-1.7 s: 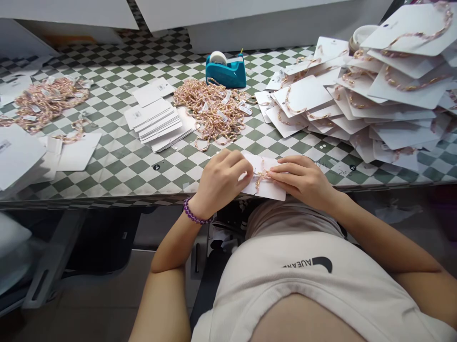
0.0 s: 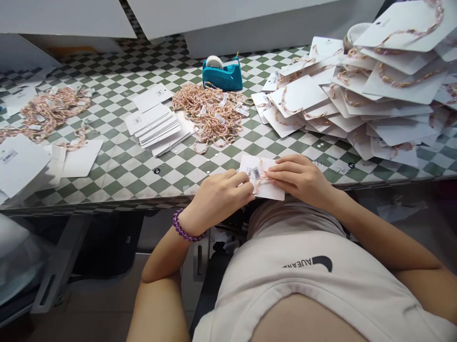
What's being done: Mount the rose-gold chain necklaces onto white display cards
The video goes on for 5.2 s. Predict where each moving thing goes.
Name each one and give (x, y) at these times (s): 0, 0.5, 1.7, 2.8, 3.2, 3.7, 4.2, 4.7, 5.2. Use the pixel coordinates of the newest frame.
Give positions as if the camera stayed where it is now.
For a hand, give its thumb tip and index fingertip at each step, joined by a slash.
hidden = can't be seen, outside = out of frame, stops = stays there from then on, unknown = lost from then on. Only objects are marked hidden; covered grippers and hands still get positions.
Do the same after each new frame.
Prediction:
white display card: (261, 177) (268, 188) (265, 180) stops
left hand: (253, 193)/(244, 193) (282, 174)/(273, 173) (269, 178)/(262, 174) (272, 178)/(263, 175) (269, 179)/(259, 176) (266, 179)/(261, 176) (262, 178)/(260, 179) stops
right hand: (273, 180)/(268, 176) (275, 176)/(270, 156) (271, 180)/(269, 179) (274, 181)/(270, 179) (271, 180)/(268, 178) (271, 181)/(268, 178) (275, 179)/(271, 178) (275, 182)/(272, 177) (271, 182)/(266, 176)

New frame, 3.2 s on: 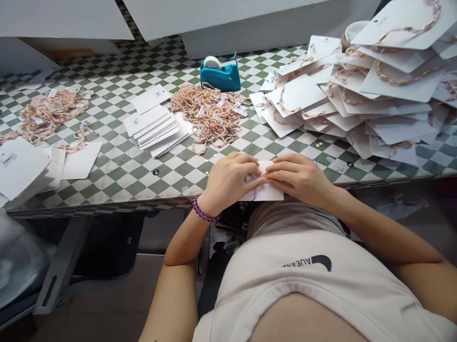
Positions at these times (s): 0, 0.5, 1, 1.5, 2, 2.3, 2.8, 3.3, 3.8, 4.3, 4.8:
left hand: (267, 179)/(258, 176) (265, 179)/(260, 176) (260, 178)/(258, 179) (261, 178)/(258, 179) (261, 177)/(257, 179) (261, 176)/(256, 179) (254, 172)/(257, 171) (259, 177)/(258, 178) stops
right hand: (270, 180)/(267, 178) (269, 181)/(266, 178) (273, 179)/(270, 178) (273, 182)/(270, 177) (270, 182)/(265, 176) (268, 180)/(263, 177) (268, 180)/(263, 178) (268, 180)/(263, 179) (270, 172)/(264, 171) (216, 56)/(227, 63) (219, 62)/(227, 65)

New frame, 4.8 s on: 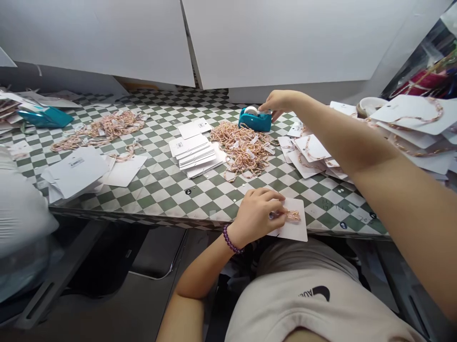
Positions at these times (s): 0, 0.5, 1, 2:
piece of clear tape: hidden (268, 109) (273, 115) (298, 203)
right hand: (259, 112)/(263, 113) (269, 107)/(269, 109) (276, 113)/(275, 112) (303, 205)/(310, 213)

